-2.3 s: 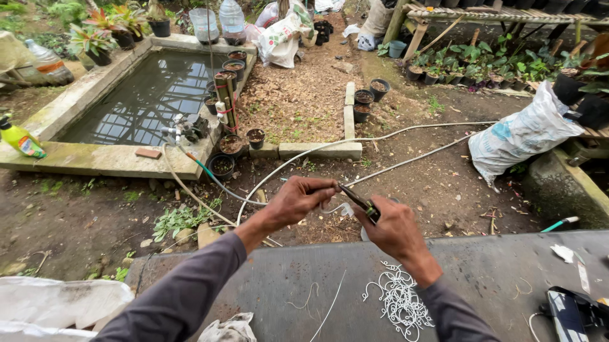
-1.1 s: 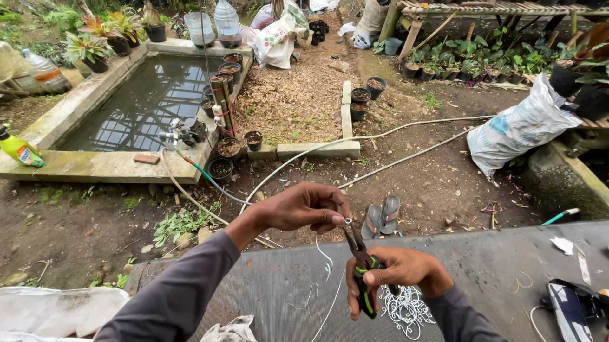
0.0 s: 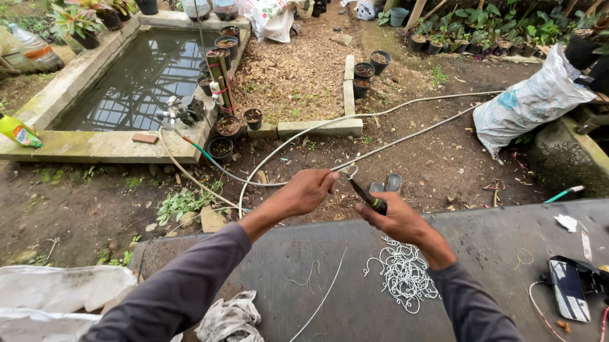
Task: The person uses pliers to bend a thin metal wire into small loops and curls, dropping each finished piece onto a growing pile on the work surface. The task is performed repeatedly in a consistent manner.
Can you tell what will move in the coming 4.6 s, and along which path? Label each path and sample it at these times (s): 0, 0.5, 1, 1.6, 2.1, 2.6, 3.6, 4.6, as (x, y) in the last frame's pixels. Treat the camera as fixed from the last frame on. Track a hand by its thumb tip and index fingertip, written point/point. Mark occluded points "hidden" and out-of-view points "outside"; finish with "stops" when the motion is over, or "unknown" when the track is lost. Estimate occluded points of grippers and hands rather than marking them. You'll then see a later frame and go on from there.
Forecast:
green and black needle-nose pliers: (367, 197) (369, 196) (371, 193) (356, 185) (360, 189) (347, 203) (347, 211) (365, 248)
small curled wire hook: (348, 169) (352, 175) (352, 175) (322, 167) (344, 175) (316, 162) (337, 177) (337, 237)
left hand: (336, 174)/(326, 194) (341, 169)/(339, 190) (339, 175)/(342, 191) (336, 180)/(349, 187) (336, 165)/(353, 175) (311, 147)/(323, 151) (326, 164)/(339, 170) (324, 222)/(344, 228)
right hand: (356, 210)/(369, 221) (371, 190)/(381, 191) (373, 188)/(385, 187) (340, 197)/(339, 205) (346, 195)/(344, 193) (336, 209)/(336, 219) (337, 215)/(343, 229) (345, 259)/(353, 250)

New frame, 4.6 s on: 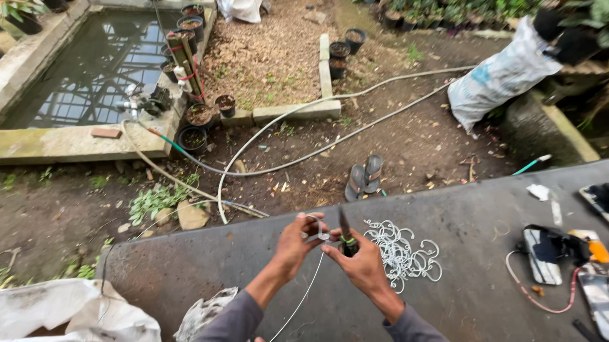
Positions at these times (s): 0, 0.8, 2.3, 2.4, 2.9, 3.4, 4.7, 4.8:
green and black needle-nose pliers: (346, 236) (356, 227) (360, 239) (366, 233) (366, 208) (355, 207) (343, 225) (344, 227)
long thin metal wire: (302, 300) hidden (307, 309) (308, 313) (316, 293) (311, 290) (321, 263) (321, 264)
small curled wire hook: (317, 227) (337, 230) hidden hidden hidden hidden hidden hidden
left hand: (302, 213)/(323, 217) (333, 237)/(341, 239) outside outside outside (292, 243)/(293, 222) (333, 208)/(333, 212) (336, 212)/(339, 214)
right hand: (327, 249)/(335, 239) (344, 230)/(350, 234) (348, 250)/(350, 245) (354, 242)/(358, 237) (352, 215)/(354, 208) (335, 219)/(341, 214) (341, 223)/(337, 238) (343, 232)/(339, 245)

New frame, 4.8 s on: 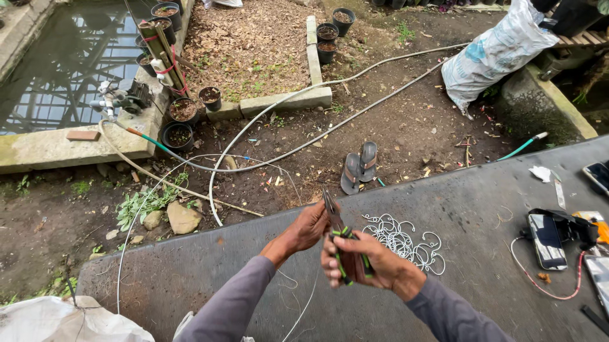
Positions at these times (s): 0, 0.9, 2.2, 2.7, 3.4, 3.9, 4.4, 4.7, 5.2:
green and black needle-nose pliers: (340, 231) (364, 223) (351, 223) (350, 221) (339, 229) (330, 231) (334, 249) (329, 236) (333, 232)
long thin metal wire: (311, 293) (300, 293) (320, 202) (319, 202) (304, 294) (303, 297) (301, 302) stops
left hand: (331, 211)/(335, 212) (325, 211)/(320, 228) (317, 205)/(314, 227) (315, 206)/(315, 234) (301, 226)/(309, 224) (304, 226)/(311, 226) (308, 227)/(314, 214) (304, 223)/(311, 210) (311, 236)/(314, 215)
right hand: (339, 237)/(336, 251) (368, 241)/(375, 232) (355, 222)/(361, 216) (357, 217)/(363, 213) (340, 241)/(351, 236) (332, 241)/(344, 234) (325, 251)/(335, 260) (329, 253)/(341, 228) (350, 246)/(352, 227)

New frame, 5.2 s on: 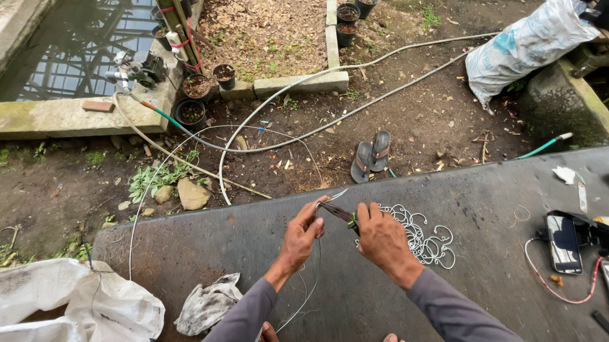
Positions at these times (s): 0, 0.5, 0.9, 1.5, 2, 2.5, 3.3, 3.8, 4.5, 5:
green and black needle-nose pliers: (344, 217) (357, 234) (344, 248) (344, 237) (348, 224) (333, 250) (346, 233) (323, 222) (314, 224) (336, 215)
long thin metal wire: (313, 285) (308, 286) (305, 284) (312, 276) (312, 280) (304, 298) (317, 276) (315, 279) (314, 282) (328, 278)
left hand: (322, 219)/(327, 198) (320, 227)/(333, 204) (320, 229)/(331, 211) (315, 236)/(320, 215) (318, 227)/(323, 208) (319, 231)/(324, 214) (307, 181)/(319, 198) (319, 187)/(329, 194) (319, 187)/(328, 197) (314, 186)/(329, 192)
right hand: (361, 231)/(365, 213) (370, 260)/(363, 247) (360, 270)/(342, 262) (367, 243)/(364, 228) (370, 234)/(368, 219) (330, 273)/(328, 264) (351, 243)/(353, 232) (346, 227)/(342, 214) (336, 226)/(336, 216) (354, 208)/(356, 207)

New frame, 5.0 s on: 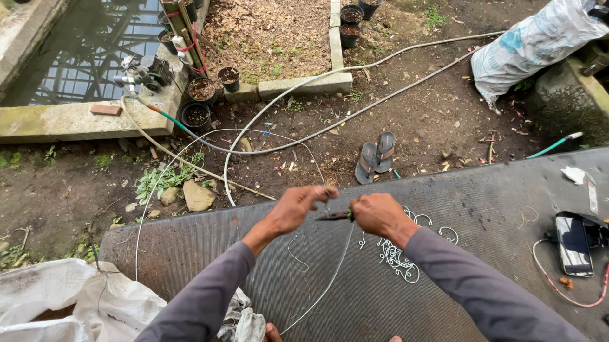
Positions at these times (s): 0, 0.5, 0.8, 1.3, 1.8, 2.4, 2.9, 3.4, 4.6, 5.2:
green and black needle-nose pliers: (341, 216) (354, 198) (354, 217) (362, 202) (360, 206) (357, 224) (375, 297) (365, 282) (381, 242) (375, 240)
small curled wire hook: (326, 199) (325, 192) (331, 211) (341, 205) (339, 205) (326, 225) (318, 284) (318, 274) (342, 203) (355, 198)
left hand: (318, 187)/(333, 193) (310, 178)/(332, 167) (326, 207)/(336, 194) (325, 197)/(335, 192) (326, 200)/(335, 196) (325, 209)/(331, 206) (342, 259)/(353, 256) (339, 244)/(341, 241) (325, 235)/(322, 259) (339, 220)/(336, 243)
right hand: (359, 209)/(360, 208) (337, 205)/(335, 216) (342, 220)/(341, 233) (365, 210)/(370, 194) (370, 211)/(376, 201) (350, 242)/(372, 246) (386, 313)/outside (371, 305)/(365, 320) (367, 258)/(379, 260) (368, 234)/(374, 232)

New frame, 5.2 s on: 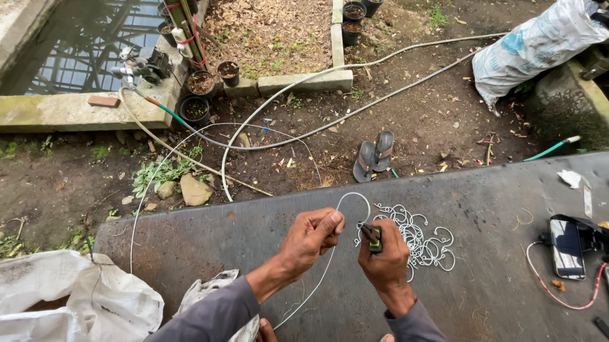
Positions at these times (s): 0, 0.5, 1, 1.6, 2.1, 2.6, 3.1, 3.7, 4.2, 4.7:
green and black needle-nose pliers: (372, 237) (360, 227) (344, 280) (360, 297) stops
small curled wire hook: (353, 194) (339, 187) (339, 209) (343, 214) (344, 205) (345, 211) (342, 217) (324, 205) (334, 216) (339, 227)
left hand: (336, 216)/(332, 239) (317, 203)/(330, 218) (322, 220)/(328, 224) (336, 217)/(330, 214) (337, 206)/(330, 211) (331, 210)/(338, 214) (330, 206)/(331, 226) (330, 218)/(338, 226) (344, 238)/(346, 229) (321, 231)/(324, 199)
right hand: (365, 231)/(371, 228) (354, 226)/(359, 217) (359, 286)/(355, 271) (351, 221)/(343, 217) (356, 216)/(345, 213) (357, 220)/(351, 233) (356, 217)/(350, 241) (342, 239)/(340, 223) (339, 241)/(333, 236) (351, 247)/(344, 251)

